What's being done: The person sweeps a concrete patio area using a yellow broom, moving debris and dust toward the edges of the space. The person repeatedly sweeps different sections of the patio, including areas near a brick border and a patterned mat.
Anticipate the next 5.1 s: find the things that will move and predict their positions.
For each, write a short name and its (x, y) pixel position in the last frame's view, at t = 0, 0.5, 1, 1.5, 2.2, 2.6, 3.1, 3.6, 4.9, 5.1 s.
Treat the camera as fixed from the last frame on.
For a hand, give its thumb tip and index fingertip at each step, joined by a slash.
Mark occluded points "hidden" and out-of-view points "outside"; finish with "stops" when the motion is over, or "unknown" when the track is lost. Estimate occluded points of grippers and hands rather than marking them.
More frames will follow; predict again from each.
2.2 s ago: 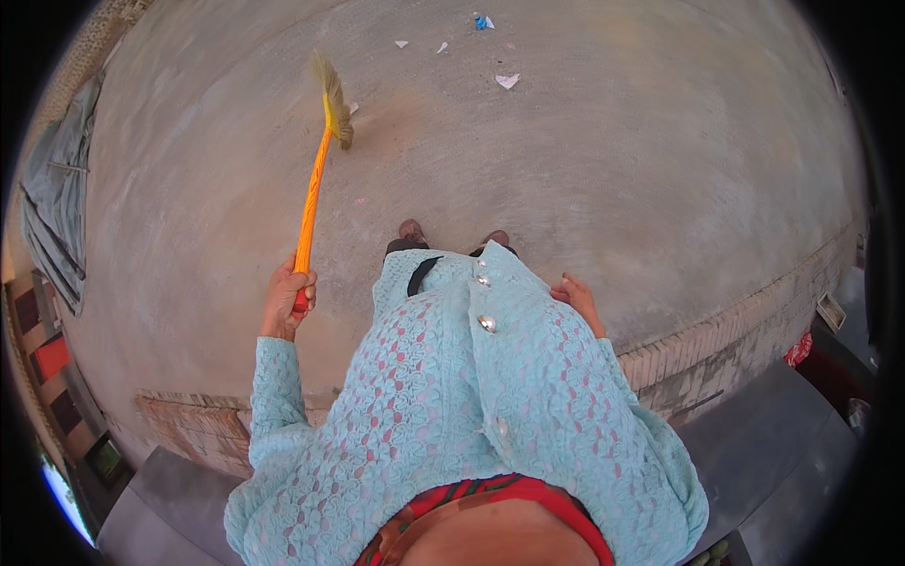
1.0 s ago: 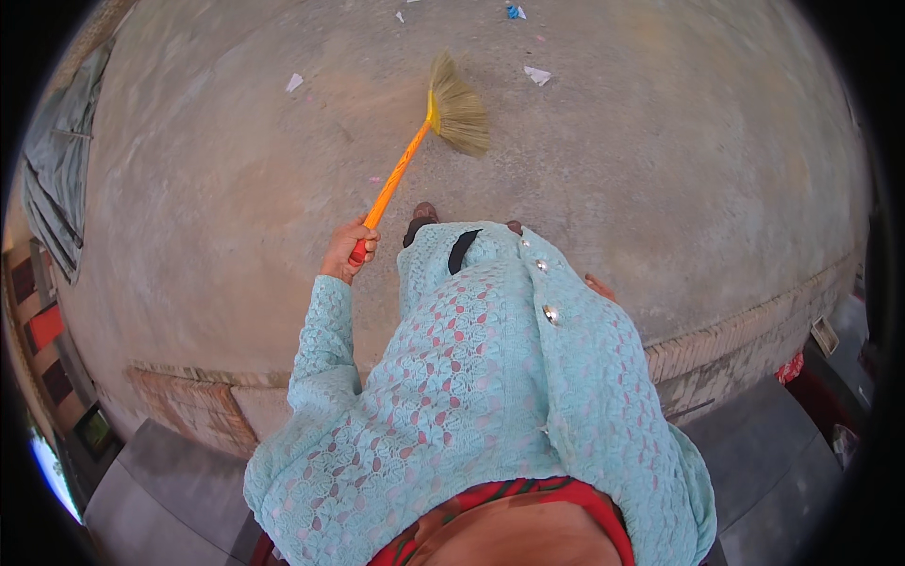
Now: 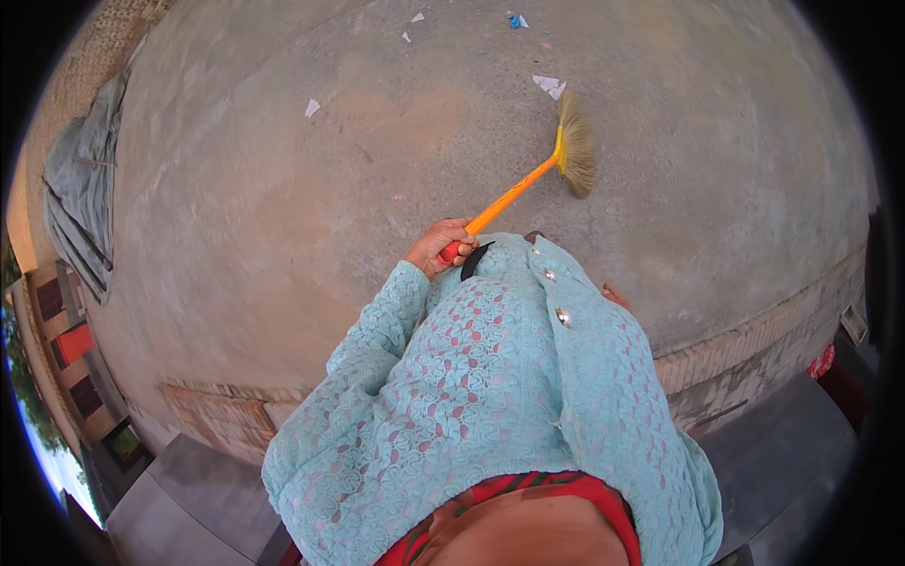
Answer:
yellow broom with orange handle: (529, 180) (394, 163) (489, 124) (561, 117) (347, 90) (448, 28) (545, 71) (354, 86) (424, 29) (366, 34)
blue wrapper scrap: (515, 21) (515, 21) (515, 21) (515, 21) (515, 21) (515, 21) (515, 21) (515, 21) outside outside
white triangular paper scrap: (523, 21) (523, 21) (523, 21) (523, 21) (523, 21) (523, 21) (523, 21) (523, 21) outside outside
small pale paper scrap: (417, 17) (417, 17) (417, 17) (417, 17) (417, 17) (417, 17) (417, 17) (417, 17) (417, 17) (391, 0)
left hand: (466, 238)/(476, 223) (388, 245)/(387, 228) (429, 241)/(436, 210) (518, 175)/(523, 166) (344, 199)/(339, 177) (411, 154)/(407, 132) (505, 130)/(509, 125) (367, 167)/(357, 161) (424, 85)/(413, 89) (389, 90)/(374, 91)
right hand: (604, 292)/(604, 283) (601, 282)/(600, 274) (609, 286)/(607, 279) (626, 197)/(624, 188) (633, 193)/(629, 191) (648, 163)/(641, 163) (667, 130)/(660, 131) (588, 56)/(580, 59) (627, 85)/(630, 99) (625, 78)/(625, 93)

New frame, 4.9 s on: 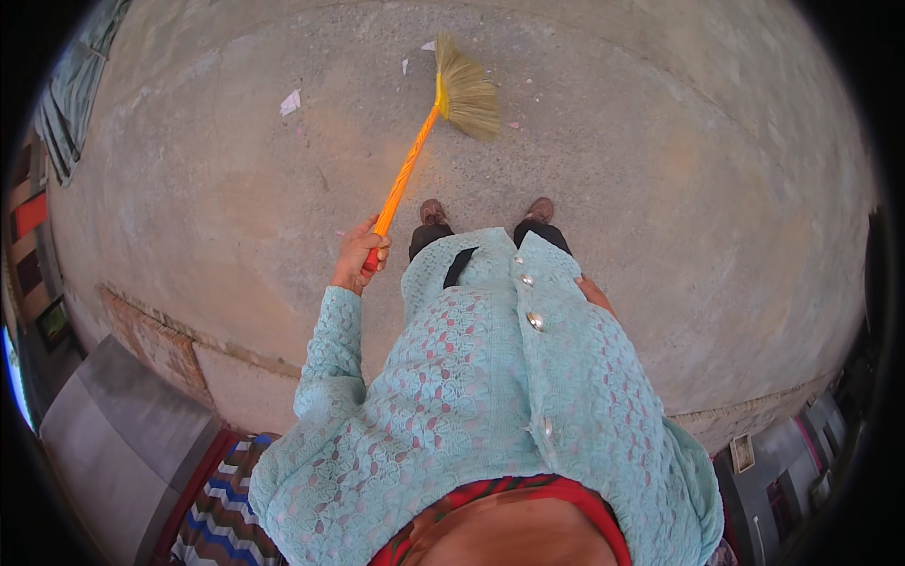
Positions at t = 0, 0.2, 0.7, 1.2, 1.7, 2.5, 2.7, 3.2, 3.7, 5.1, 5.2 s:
yellow broom with orange handle: (417, 147) (350, 154) (460, 161) (485, 165) (335, 153) (454, 152) (381, 137) (394, 153) (412, 147) (440, 106) (445, 98)
blue wrapper scrap: (448, 66) (433, 59) (363, 40) stops
white triangular paper scrap: (476, 73) (463, 66) (371, 36) stops
small pale paper scrap: (428, 45) (415, 45) (383, 39) stops
left hand: (386, 239)/(381, 215) (349, 260)/(340, 228) (396, 291)/(405, 248) (439, 235)/(439, 215) (334, 246)/(332, 221) (413, 246)/(408, 221) (375, 231)/(365, 205) (352, 293)/(352, 250) (392, 252)/(381, 224) (427, 213)/(412, 182) (431, 218)/(415, 184)

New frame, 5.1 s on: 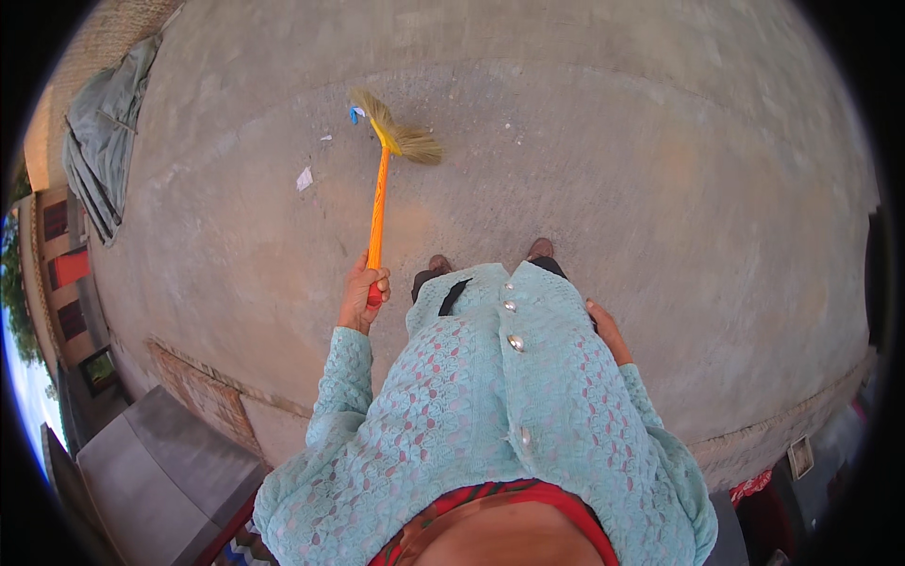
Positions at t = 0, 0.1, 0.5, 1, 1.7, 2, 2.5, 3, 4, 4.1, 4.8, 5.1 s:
yellow broom with orange handle: (382, 181) (379, 176) (449, 116) (541, 91) (372, 63) (490, 38) (494, 61) (357, 75) (575, 35) (566, 31) outside outside
left hand: (381, 272)/(374, 247) (378, 276)/(370, 249) (409, 247)/(412, 214) (503, 142)/(508, 132) (371, 167)/(362, 149) (455, 121)/(462, 106) (467, 120)/(469, 115) (368, 151)/(363, 140) (542, 69)/(543, 69) (531, 70)/(532, 69) (471, 16)/(467, 17) outside
right hand: (590, 303)/(585, 302) (594, 297)/(589, 295) (582, 239)/(586, 238) (610, 228)/(609, 233) (605, 184)/(614, 188) (608, 184)/(616, 187) (614, 198)/(620, 199) (611, 193)/(616, 195) (645, 176)/(637, 184) (646, 174)/(637, 183) (639, 54)/(640, 71) (651, 72)/(650, 83)

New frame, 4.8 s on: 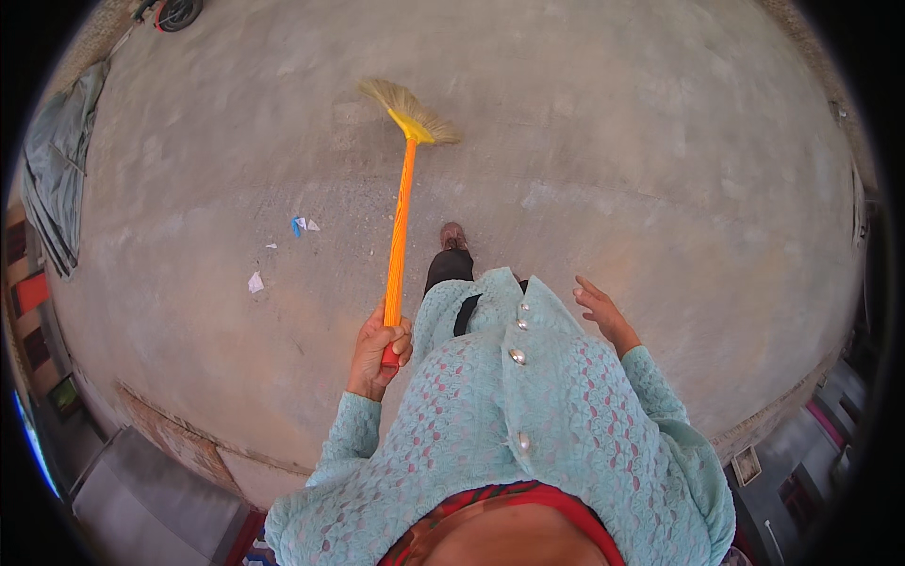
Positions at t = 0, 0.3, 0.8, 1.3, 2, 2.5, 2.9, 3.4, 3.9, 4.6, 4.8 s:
yellow broom with orange handle: (404, 198) (521, 142) (466, 126) (471, 75) (460, 35) outside outside outside outside outside outside
left hand: (401, 330)/(398, 294) (473, 231)/(479, 211) (456, 208)/(445, 196) (492, 178)/(464, 161) (460, 87)/(459, 86) (492, 2)/(473, 5) outside (489, 221)/(488, 216) (445, 147)/(438, 150) (411, 108)/(406, 120) (445, 92)/(440, 101)
right hand: (582, 291)/(582, 279) (591, 293)/(590, 285) (626, 206)/(615, 206) (604, 108)/(593, 111) (587, 75)/(582, 86) (445, 1)/(442, 20) outside outside outside outside outside

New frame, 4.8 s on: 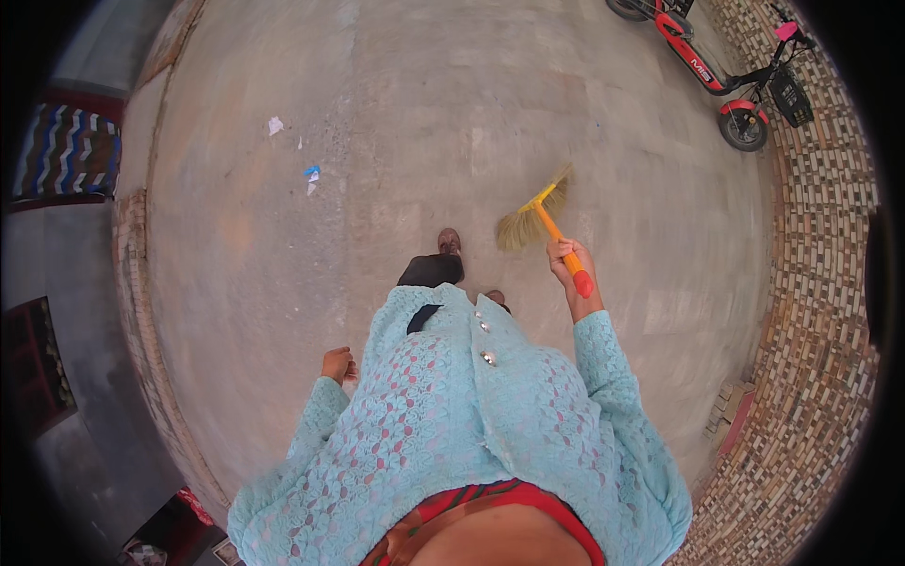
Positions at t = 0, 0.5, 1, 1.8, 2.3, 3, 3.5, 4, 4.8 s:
yellow broom with orange handle: (549, 224) (625, 168) (624, 124) (605, 104) (501, 72) (532, 92) (457, 52) (415, 157) (420, 71)
left hand: (350, 355)/(352, 345) (366, 263)/(368, 256) (400, 289)/(393, 285) (435, 262)/(430, 258) (449, 311)/(441, 309) (283, 115)/(241, 126) unknown
right hand: (564, 238)/(564, 240) (652, 216)/(640, 207) (625, 117)/(624, 117) (620, 117)/(618, 121) (526, 69)/(521, 72) (548, 82)/(547, 84) (484, 52)/(479, 55) (484, 114)/(470, 125) (474, 69)/(455, 67)

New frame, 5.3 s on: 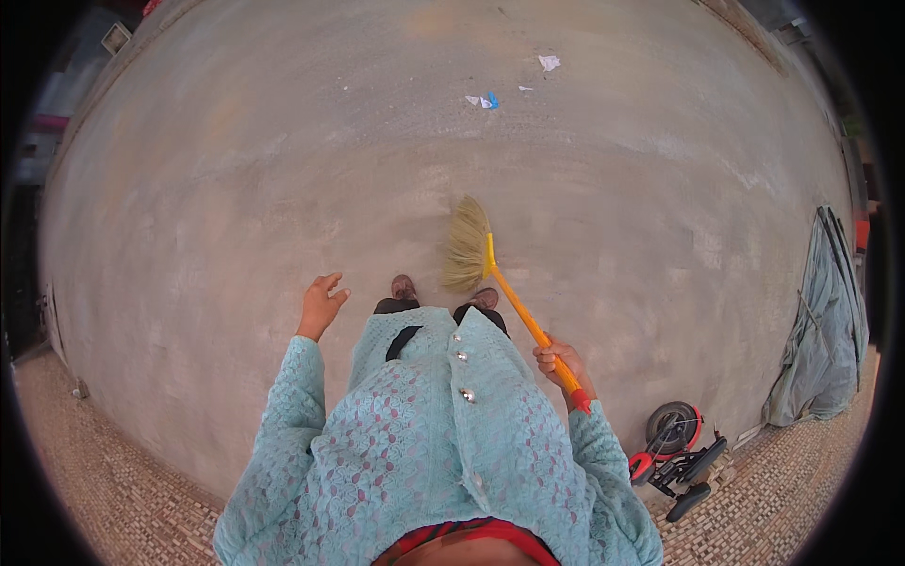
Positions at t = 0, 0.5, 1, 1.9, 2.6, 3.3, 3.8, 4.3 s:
yellow broom with orange handle: (511, 294) (548, 209) (354, 234) (534, 163) (423, 174) (512, 127) (382, 161) (551, 163)
blue wrapper scrap: (492, 100) (492, 100) (492, 100) (492, 100) (492, 100) (492, 100) (492, 100) (520, 139)
white triangular paper scrap: (485, 103) (485, 103) (485, 103) (485, 103) (485, 103) (485, 103) (485, 103) (514, 132)
small pale paper scrap: (472, 100) (472, 100) (472, 100) (472, 100) (472, 100) (472, 100) (472, 100) (488, 138)
left hand: (346, 294)/(339, 278) (333, 386)/(331, 382) (316, 380)/(316, 376) (327, 367)/(328, 363) (318, 371)/(318, 368) (322, 368)/(321, 360) (311, 318)/(311, 310) (319, 334)/(319, 326)
right hand: (547, 349)/(544, 331) (551, 272)/(557, 249) (409, 267)/(399, 255) (547, 225)/(548, 199) (471, 198)/(465, 200) (542, 182)/(539, 173) (433, 176)/(425, 178) (576, 198)/(572, 194)

